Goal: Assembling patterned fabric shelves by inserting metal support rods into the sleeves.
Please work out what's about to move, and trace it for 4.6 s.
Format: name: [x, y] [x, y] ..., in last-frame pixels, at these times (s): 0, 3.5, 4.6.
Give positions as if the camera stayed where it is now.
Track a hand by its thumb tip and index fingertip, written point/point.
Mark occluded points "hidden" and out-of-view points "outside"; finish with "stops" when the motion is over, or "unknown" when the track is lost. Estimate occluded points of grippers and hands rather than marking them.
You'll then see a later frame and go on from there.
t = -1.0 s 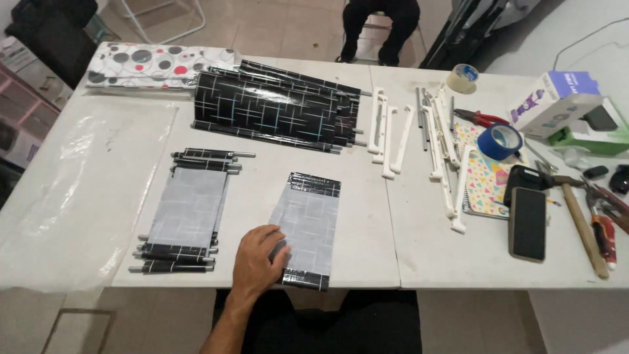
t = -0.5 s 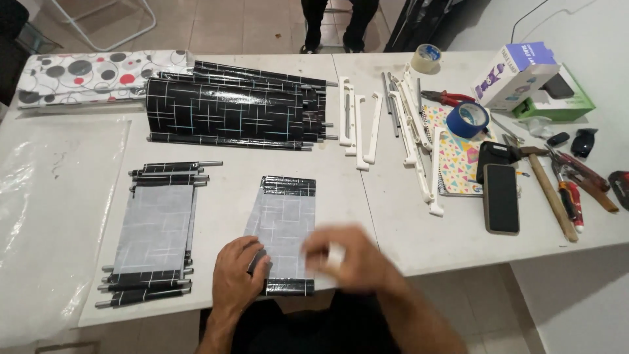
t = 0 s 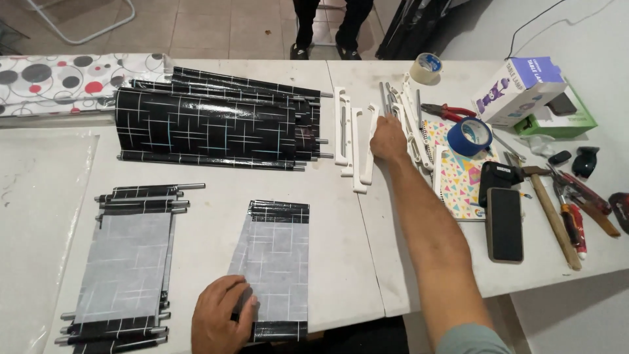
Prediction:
short metal support rod: hidden [371, 238] [348, 332]
short metal support rod: hidden [387, 284] [380, 347]
right hand: [381, 134]/[381, 121] [376, 255]/[372, 272] [367, 348]/[364, 353]

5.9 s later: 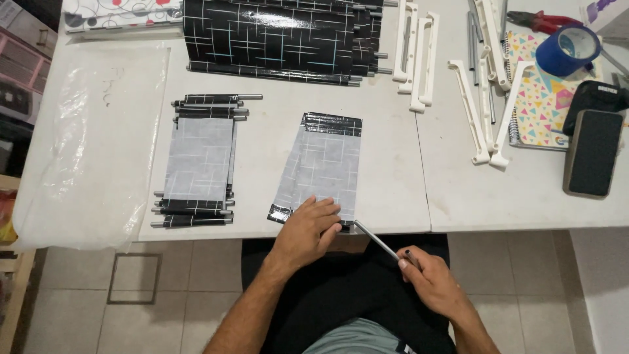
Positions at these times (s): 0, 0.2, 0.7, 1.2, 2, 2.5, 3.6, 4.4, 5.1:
gray fabric shelf panel with black patterned sleeves: [328, 172] [328, 172] [328, 174] [327, 173] [334, 178] [338, 180] [344, 185] [358, 188] [260, 202]
short metal support rod: [384, 246] [384, 246] [381, 253] [383, 239] [351, 232] [331, 225] [331, 225] [331, 225] [278, 191]
short metal support rod: [414, 261] [414, 261] [414, 261] [414, 246] [377, 223] [423, 222] [421, 138] [406, 145] [245, 179]
left hand: [339, 228]/[343, 220] [339, 228]/[342, 220] [340, 229]/[341, 221] [338, 239]/[340, 221] [346, 228]/[348, 221] [360, 152]/[364, 145] [367, 137]/[377, 132] [403, 140]/[404, 139] [278, 187]/[277, 169]
right hand: [401, 261]/[395, 264] [401, 262]/[395, 267] [399, 264]/[392, 272] [401, 247]/[393, 240] [363, 222]/[363, 218] [418, 230]/[411, 219] [415, 135]/[406, 134] [432, 122]/[422, 123] [411, 160]/[406, 151]

